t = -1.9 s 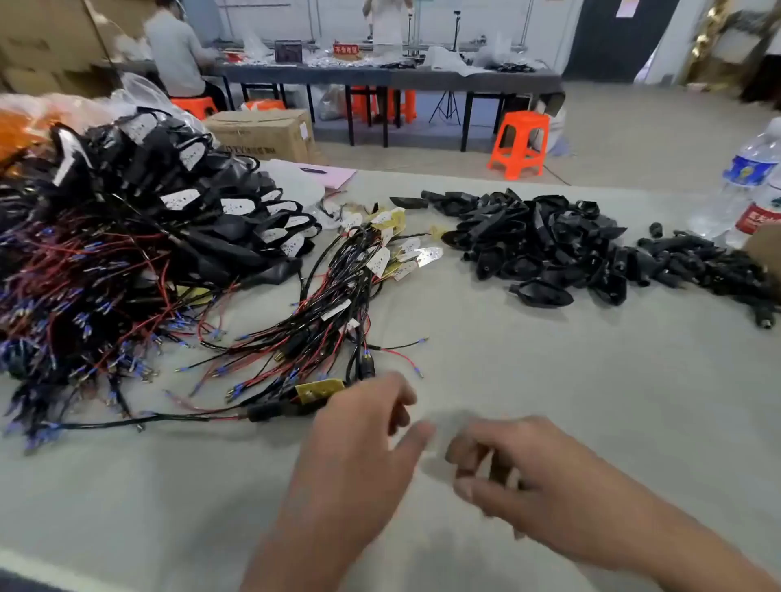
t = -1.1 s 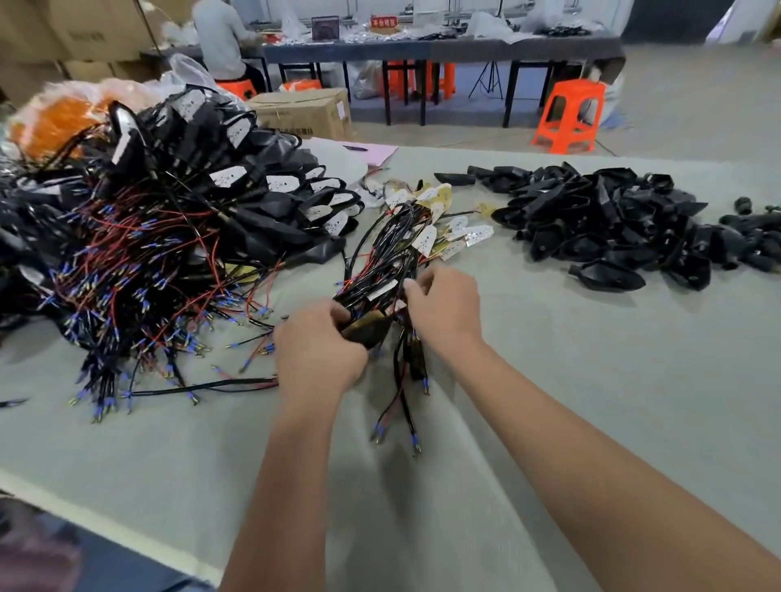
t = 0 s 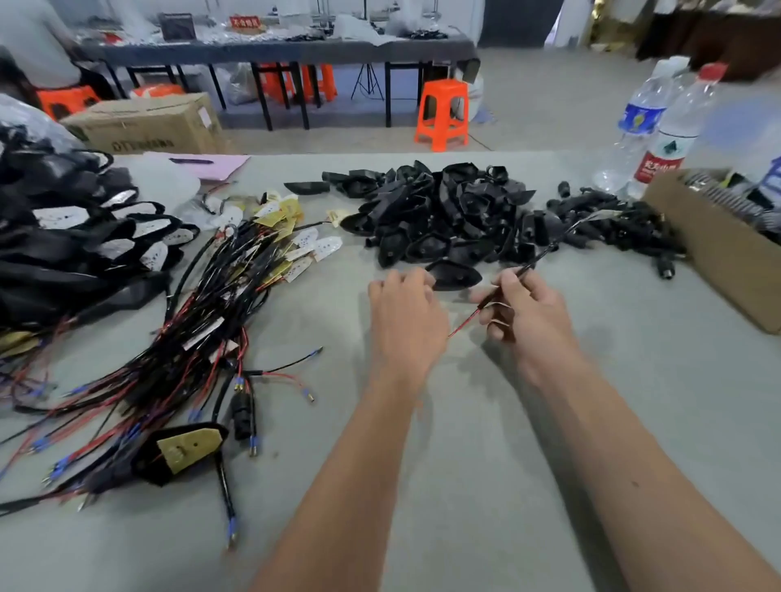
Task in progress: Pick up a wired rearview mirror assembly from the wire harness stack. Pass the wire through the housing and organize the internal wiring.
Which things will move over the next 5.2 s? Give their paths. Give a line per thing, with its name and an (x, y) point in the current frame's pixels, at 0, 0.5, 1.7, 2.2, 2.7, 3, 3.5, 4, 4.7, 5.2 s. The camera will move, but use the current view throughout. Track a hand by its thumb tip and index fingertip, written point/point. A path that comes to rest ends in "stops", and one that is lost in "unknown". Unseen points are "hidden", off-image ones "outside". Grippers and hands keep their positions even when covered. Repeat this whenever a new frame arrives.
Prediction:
wire harness with LED board: (510, 280) (539, 279) (543, 285) (546, 283) (537, 288) (538, 290) (531, 290) (525, 287) (497, 297) (493, 300)
black plastic mirror housing: (453, 276) (431, 285) (452, 305) (456, 297) (446, 308) (444, 305) (484, 310) (477, 319) (469, 329) (477, 329)
left hand: (422, 287)/(433, 283) (413, 307)/(412, 294) (430, 328)/(423, 313) (427, 317)/(423, 295) (423, 318)/(417, 300) (413, 308)/(412, 300) (396, 309)/(396, 302) (429, 327)/(433, 329) (427, 324)/(426, 334) (441, 343)/(432, 340)
right hand: (502, 277)/(492, 286) (522, 278)/(521, 276) (511, 293)/(515, 286) (509, 290)/(516, 285) (490, 294)/(513, 285) (483, 301)/(502, 296) (471, 299)/(487, 297) (492, 283)/(480, 295) (513, 274)/(510, 290) (501, 279)/(505, 297)

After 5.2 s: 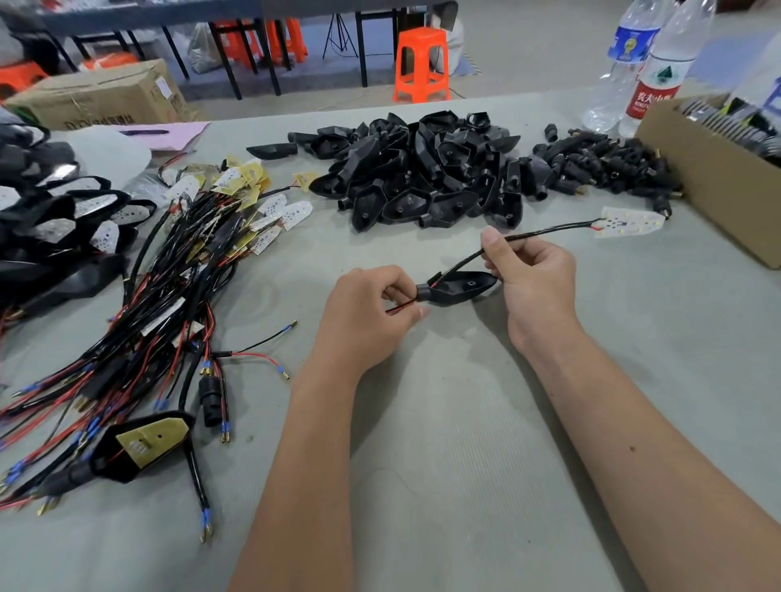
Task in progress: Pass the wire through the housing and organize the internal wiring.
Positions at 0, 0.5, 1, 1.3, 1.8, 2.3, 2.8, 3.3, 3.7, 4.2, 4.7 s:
wire harness with LED board: (476, 255) (465, 255) (454, 240) (420, 243) (422, 256) (401, 267) (386, 284) (406, 290) (398, 287) (397, 278) (371, 260)
black plastic mirror housing: (460, 288) (448, 277) (442, 275) (493, 242) (503, 247) (479, 253) (435, 263) (440, 282) (447, 273) (473, 262) (485, 256)
left hand: (422, 307)/(413, 304) (413, 286)/(410, 282) (413, 268)/(403, 280) (377, 264)/(377, 279) (381, 267)/(371, 287) (359, 264)/(345, 291) (409, 300)/(406, 265) (423, 296)/(425, 278) (414, 291)/(411, 280) (405, 264)/(399, 253) (308, 263)/(334, 252)
right hand: (484, 232)/(488, 251) (479, 236)/(483, 250) (418, 294)/(440, 234) (467, 250)/(479, 237) (479, 242)/(498, 234) (475, 254)/(536, 219) (491, 234)/(465, 230) (458, 258)/(463, 259) (460, 261)/(470, 258) (473, 256)/(477, 253) (480, 254)/(490, 246)

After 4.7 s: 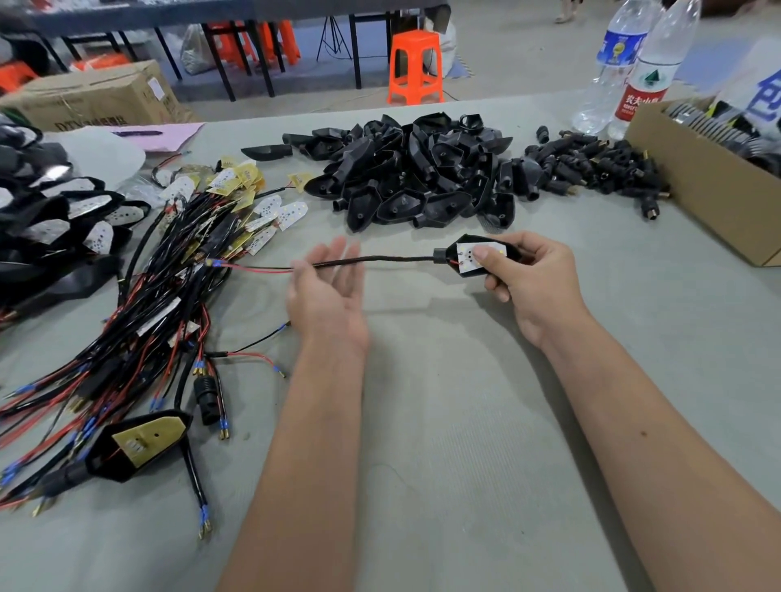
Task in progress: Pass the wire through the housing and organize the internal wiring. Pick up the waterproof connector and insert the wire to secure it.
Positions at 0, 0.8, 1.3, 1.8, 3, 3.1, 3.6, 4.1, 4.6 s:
wire harness with LED board: (366, 259) (395, 347) (411, 350) (411, 357) (417, 356) (417, 356) (419, 355) (433, 335) (433, 336)
black plastic mirror housing: (478, 255) (487, 345) (527, 413) (515, 424) (516, 447) (517, 446) (517, 449) (522, 460) (524, 459)
black cylindrical waterproof connector: hidden hidden hidden (568, 182) (457, 229) (458, 230) (445, 237) (450, 225) (447, 234)
left hand: (304, 263)/(329, 251) (386, 235)/(401, 247) (392, 256)/(416, 235) (401, 235)/(408, 243) (418, 243)/(417, 243) (419, 242)/(418, 241) (425, 242)/(411, 241) (411, 242)/(402, 228) (419, 241)/(393, 237)
right hand: (474, 253)/(483, 245) (484, 288)/(508, 302) (570, 194)/(568, 191) (551, 182)/(565, 172) (463, 214)/(463, 226) (468, 211)/(463, 227) (449, 223)/(447, 234) (452, 222)/(447, 219) (446, 226)/(445, 224)

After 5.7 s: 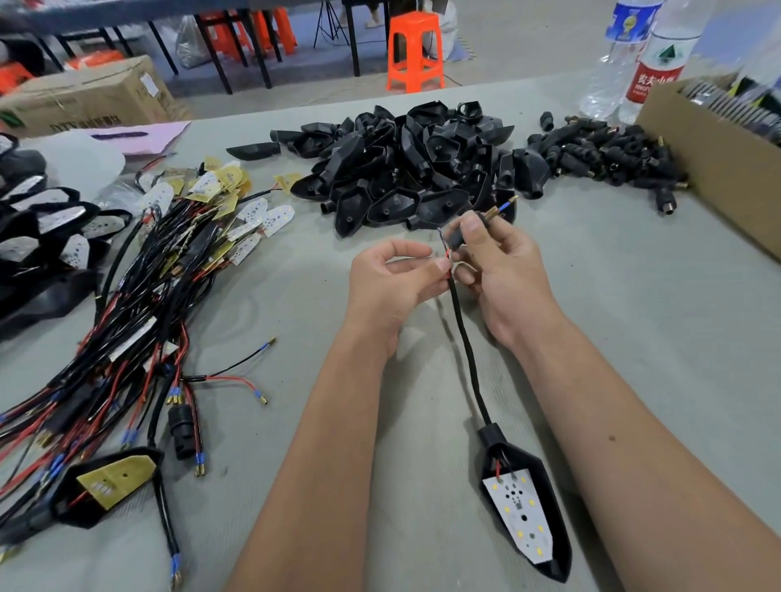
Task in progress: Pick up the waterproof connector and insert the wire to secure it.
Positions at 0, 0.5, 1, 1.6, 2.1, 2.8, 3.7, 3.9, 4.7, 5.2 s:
wire harness with LED board: (465, 338) (461, 348) (499, 338) (501, 336) (500, 338) (497, 340) (489, 339) (480, 337) (465, 339) (457, 348)
black plastic mirror housing: (524, 507) (528, 510) (529, 505) (542, 500) (542, 501) (542, 498) (538, 489) (540, 494) (533, 483) (532, 484)
black cylindrical waterproof connector: (464, 233) (448, 249) (473, 237) (476, 235) (468, 239) (470, 237) (469, 234) (462, 239) (457, 239) (478, 247)
left hand: (446, 267)/(429, 257) (424, 250)/(419, 240) (414, 260)/(420, 259) (428, 262)/(432, 267) (426, 262)/(429, 269) (435, 247)/(452, 244) (438, 255)/(438, 250) (442, 255)/(444, 253) (431, 265)/(442, 259) (463, 257)/(466, 271)
right hand: (465, 218)/(452, 228) (445, 240)/(437, 226) (479, 221)/(477, 222) (483, 216)/(481, 222) (474, 223)/(471, 226) (477, 221)/(479, 224) (477, 221)/(479, 220) (467, 223)/(469, 222) (469, 220)/(460, 224) (518, 208)/(486, 216)

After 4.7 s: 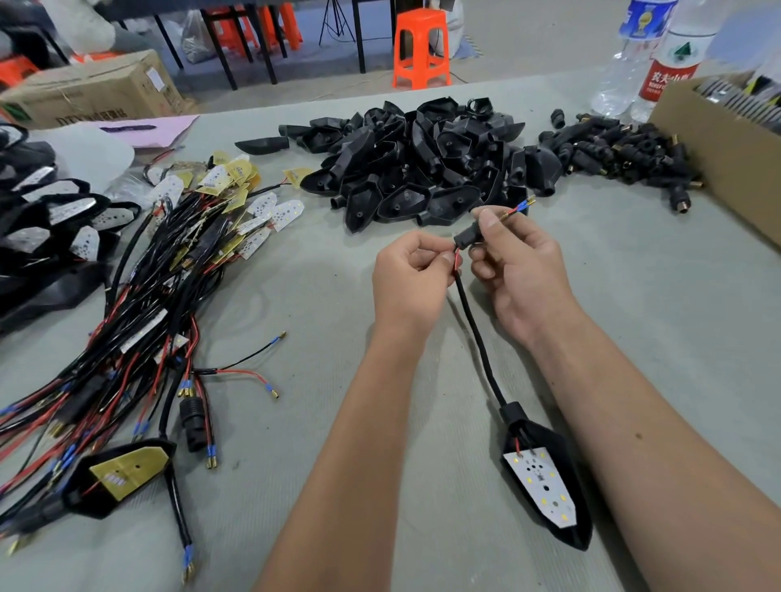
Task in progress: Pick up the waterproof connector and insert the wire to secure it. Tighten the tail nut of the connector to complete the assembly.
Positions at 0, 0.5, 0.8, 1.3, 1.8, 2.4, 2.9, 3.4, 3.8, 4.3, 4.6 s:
wire harness with LED board: (477, 336) (469, 345) (455, 327) (403, 325) (435, 307) (488, 262) (490, 239) (504, 220) (493, 228) (512, 213) (510, 228)
black plastic mirror housing: (545, 481) (544, 482) (495, 463) (407, 432) (406, 432) (387, 401) (386, 353) (385, 334) (377, 321) (390, 265) (390, 268)
black cylindrical waterproof connector: (470, 236) (492, 243) (502, 236) (475, 241) (486, 252) (458, 283) (455, 264) (443, 250) (440, 258) (442, 241) (444, 255)
left hand: (444, 261)/(455, 255) (476, 253)/(479, 267) (480, 273)/(479, 279) (442, 267)/(450, 283) (456, 267)/(452, 276) (445, 288)/(451, 306) (437, 273)/(448, 289) (428, 267)/(421, 275) (423, 263)/(421, 275) (429, 287)/(417, 263) (423, 276)/(420, 260)
right hand: (482, 216)/(474, 220) (532, 205)/(500, 213) (557, 207)/(525, 217) (498, 214)/(498, 219) (537, 212)/(520, 214) (558, 216)/(541, 209) (515, 210)/(502, 214) (483, 226)/(485, 226) (511, 213)/(508, 215) (489, 211)/(501, 209) (461, 234)/(462, 233)

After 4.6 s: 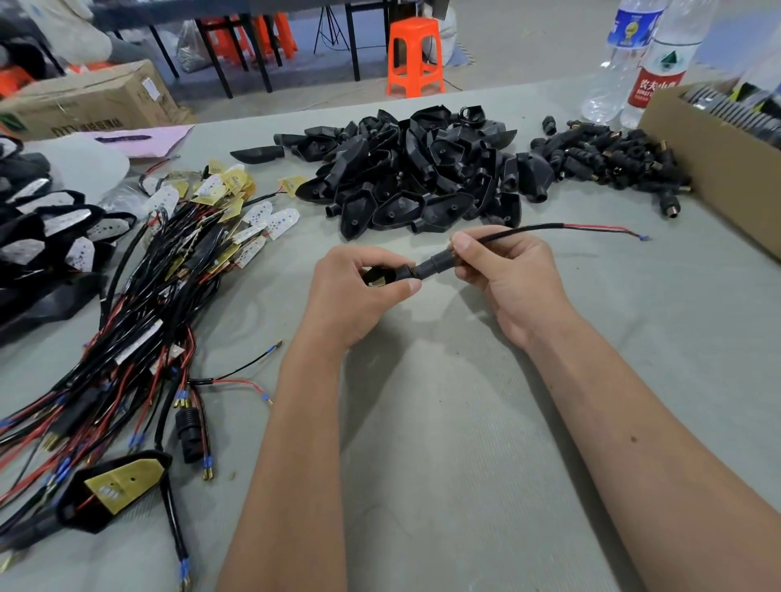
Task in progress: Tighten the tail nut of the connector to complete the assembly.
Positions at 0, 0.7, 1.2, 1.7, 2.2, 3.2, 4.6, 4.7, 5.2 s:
wire harness with LED board: (503, 234) (503, 236) (509, 232) (506, 237) (510, 234) (522, 225) (486, 238) (486, 239) (493, 236)
black plastic mirror housing: (384, 276) (392, 276) (401, 265) (399, 278) (399, 267) (391, 258) (378, 261) stops
black cylindrical waterproof connector: (438, 262) (443, 258) (451, 254) (437, 267) (453, 252) (446, 246) (421, 252) (421, 252) (428, 247)
left hand: (418, 283)/(415, 267) (428, 280)/(428, 268) (427, 273)/(425, 264) (434, 283)/(429, 274) (397, 281)/(390, 260) (395, 272)/(386, 249) (361, 260)/(348, 264) (360, 262)/(347, 265) (367, 260)/(345, 262)
right hand: (454, 241)/(456, 240) (457, 242)/(462, 241) (463, 239)/(474, 236) (437, 262)/(446, 257) (468, 238)/(479, 235) (499, 215)/(477, 228) (454, 238)/(450, 236) (453, 240)/(448, 236) (460, 238)/(465, 234)

